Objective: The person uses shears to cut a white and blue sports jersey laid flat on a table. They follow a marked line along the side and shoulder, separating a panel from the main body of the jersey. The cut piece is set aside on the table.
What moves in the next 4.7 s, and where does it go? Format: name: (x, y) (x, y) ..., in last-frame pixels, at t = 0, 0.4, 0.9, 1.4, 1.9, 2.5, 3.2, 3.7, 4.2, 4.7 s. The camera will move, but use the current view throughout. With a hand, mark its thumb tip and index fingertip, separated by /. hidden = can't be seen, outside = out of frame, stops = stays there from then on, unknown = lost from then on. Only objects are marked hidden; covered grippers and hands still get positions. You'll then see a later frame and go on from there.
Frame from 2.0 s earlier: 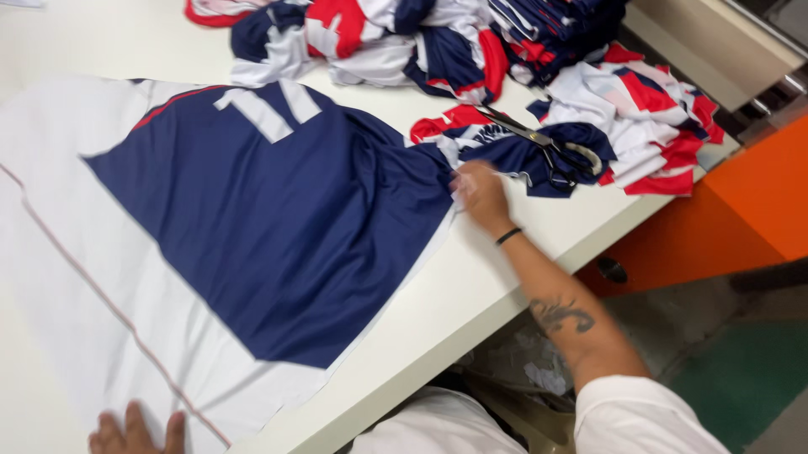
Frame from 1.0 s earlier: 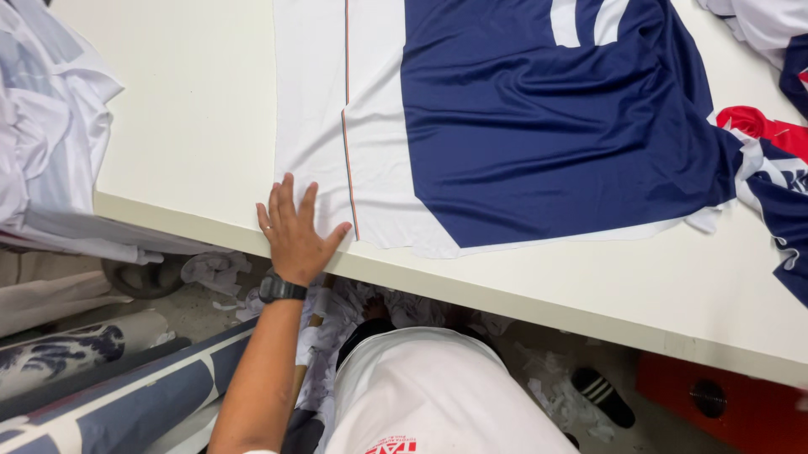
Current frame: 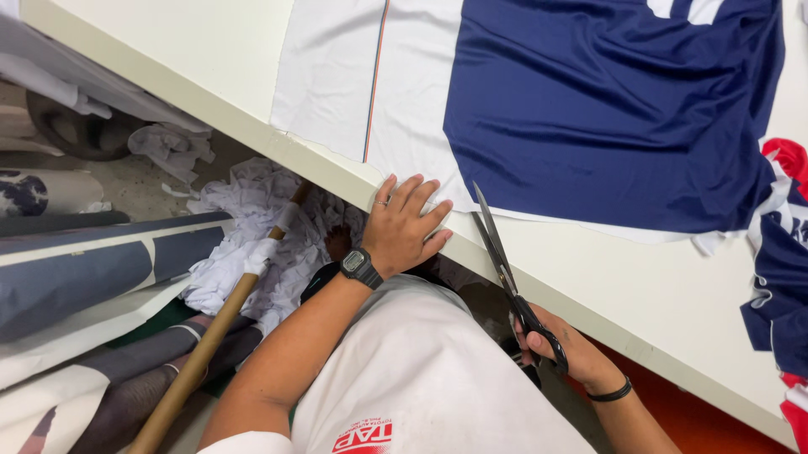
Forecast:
black-handled fabric shears: (513, 293) (510, 283) (508, 287) (505, 291) (505, 287) (500, 288) (496, 288) (492, 274) (481, 258) (479, 258)
navy and white number 17 jersey fabric: (555, 107) (553, 107) (549, 109) (545, 117) (544, 118) (548, 115) (548, 106) (545, 89) (539, 90) (534, 94)
right hand: (536, 332)/(522, 334) (533, 324)/(524, 331) (518, 325)/(523, 338) (519, 332)/(525, 346) (521, 327)/(519, 337) (513, 324)/(516, 339) (501, 322)/(511, 340) (505, 305)/(508, 324) (492, 289)/(499, 308) (486, 287)/(497, 308)

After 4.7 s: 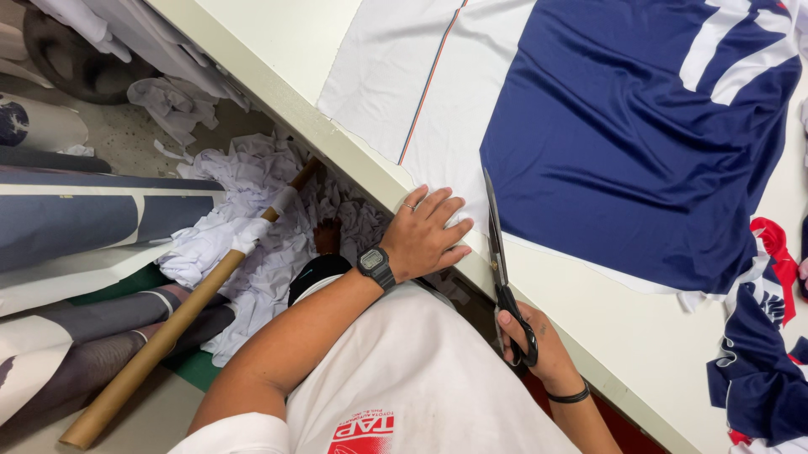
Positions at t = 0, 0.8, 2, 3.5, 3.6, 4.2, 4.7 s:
black-handled fabric shears: (502, 277) (503, 247) (501, 244) (445, 321) (426, 323) (414, 358) (415, 345)
navy and white number 17 jersey fabric: (581, 132) (581, 120) (583, 110) (578, 120) (565, 125) (551, 144) (550, 164)
left hand: (467, 249)/(467, 221) (468, 248)/(469, 219) (469, 247)/(470, 218) (362, 168)/(363, 124) (361, 167)/(364, 122) (415, 10)/outside (413, 139)/(423, 69)
right hand: (500, 307)/(504, 329) (509, 274)/(507, 299) (502, 270)/(506, 297) (438, 364)/(427, 354) (415, 369)/(405, 363) (399, 404)/(389, 387) (405, 392)/(395, 390)

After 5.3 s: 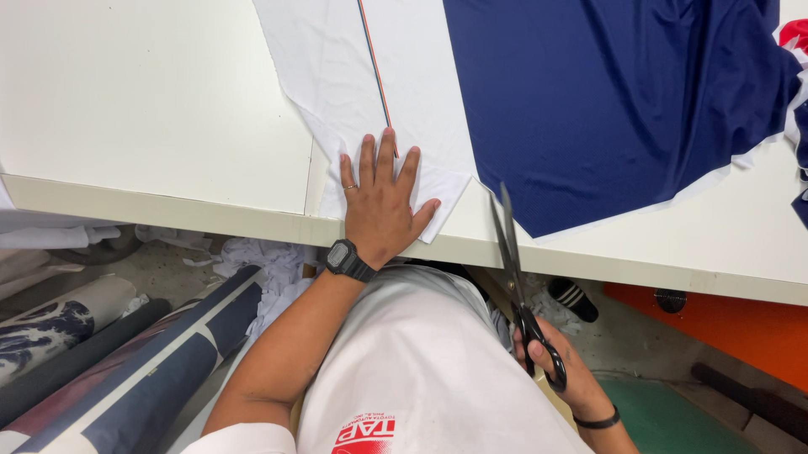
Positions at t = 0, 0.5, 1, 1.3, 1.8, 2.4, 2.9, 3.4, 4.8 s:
black-handled fabric shears: (518, 293) (504, 268) (501, 266) (501, 268) (501, 268) (496, 242) (491, 236) (487, 222) (481, 185)
navy and white number 17 jersey fabric: (543, 101) (542, 101) (541, 97) (538, 95) (534, 89) (527, 82) (523, 79) (516, 72) (509, 53)
right hand: (531, 341)/(515, 340) (517, 315)/(506, 315) (507, 310)/(511, 322) (507, 310)/(512, 324) (503, 309)/(510, 322) (511, 279)/(503, 295) (500, 274)/(501, 295) (501, 258)/(493, 280) (494, 214)/(487, 241)

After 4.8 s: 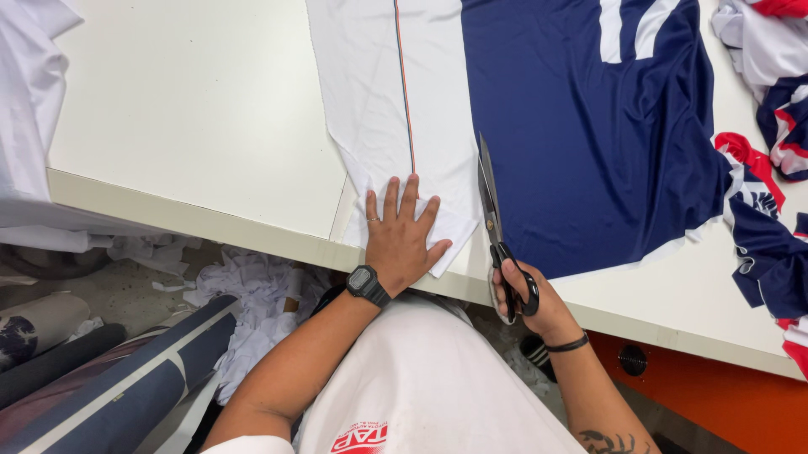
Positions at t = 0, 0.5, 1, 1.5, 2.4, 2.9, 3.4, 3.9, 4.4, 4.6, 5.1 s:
black-handled fabric shears: (495, 232) (492, 216) (487, 196) (483, 183) (482, 149) (479, 150) (482, 121) (483, 115) (482, 82) (481, 79) (476, 62)
navy and white number 17 jersey fabric: (530, 126) (531, 119) (535, 107) (531, 105) (534, 96) (536, 91) (546, 86) (545, 75) (545, 68) (545, 65) (543, 57)
right hand: (507, 259)/(497, 284) (499, 243)/(495, 268) (498, 220)/(489, 247) (484, 207)/(486, 232) (490, 160)/(483, 194) (483, 159)/(480, 191) (487, 131)/(481, 169) (480, 129)/(482, 162) (488, 89)/(481, 131) (484, 89)/(482, 128) (484, 63)/(475, 111)

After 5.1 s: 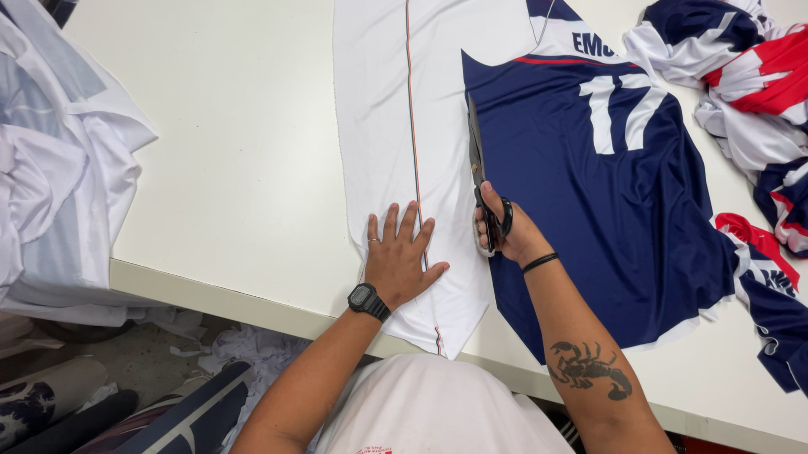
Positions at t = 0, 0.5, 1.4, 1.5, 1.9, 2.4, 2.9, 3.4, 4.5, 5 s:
black-handled fabric shears: (478, 177) (475, 168) (472, 140) (473, 139) (472, 123) (469, 112) (490, 163) (610, 363) (665, 341) (634, 118)
navy and white number 17 jersey fabric: (537, 174) (537, 175) (540, 174) (540, 172) (540, 170) (539, 166) (547, 180) (571, 235) (563, 263) (523, 169)
right hand: (486, 179)/(479, 215) (472, 174)/(475, 204) (468, 146)/(471, 177) (471, 141)/(472, 174) (473, 121)/(471, 159) (472, 112)/(472, 146) (487, 184)/(490, 208) (597, 396)/(630, 374) (634, 380)/(677, 377) (617, 166)/(651, 147)

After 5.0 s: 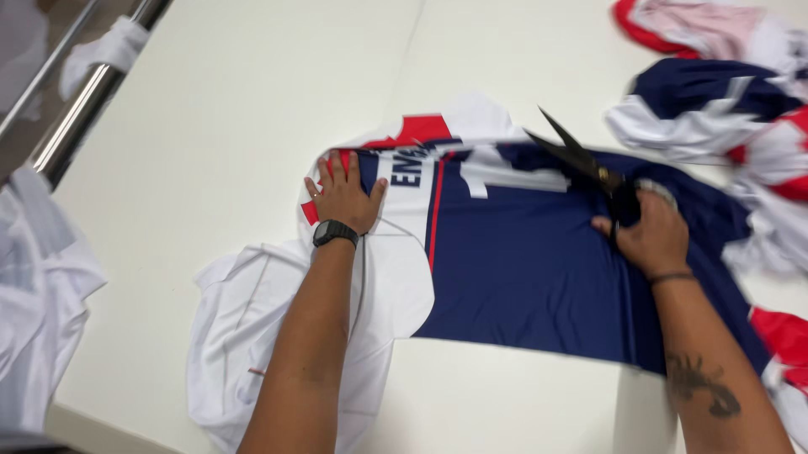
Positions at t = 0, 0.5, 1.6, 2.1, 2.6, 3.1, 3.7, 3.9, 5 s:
black-handled fabric shears: (601, 174) (492, 230) outside outside (479, 448) (478, 439) (485, 444) (492, 448) (511, 410)
navy and white number 17 jersey fabric: (486, 240) (463, 189) (448, 254) (451, 245) (462, 257) (459, 261) (457, 263) (458, 262) (457, 254)
left hand: (383, 185)/(350, 158) (357, 286)/(336, 243) (424, 441)/(431, 400) (423, 361)/(414, 308) (469, 370)/(462, 316) (470, 369)/(461, 315) (471, 372)/(460, 315) (470, 374)/(460, 316) (474, 371)/(450, 323)
right hand: (592, 225)/(629, 201) (503, 278)/(528, 243) outside outside outside outside outside outside (513, 444)/outside

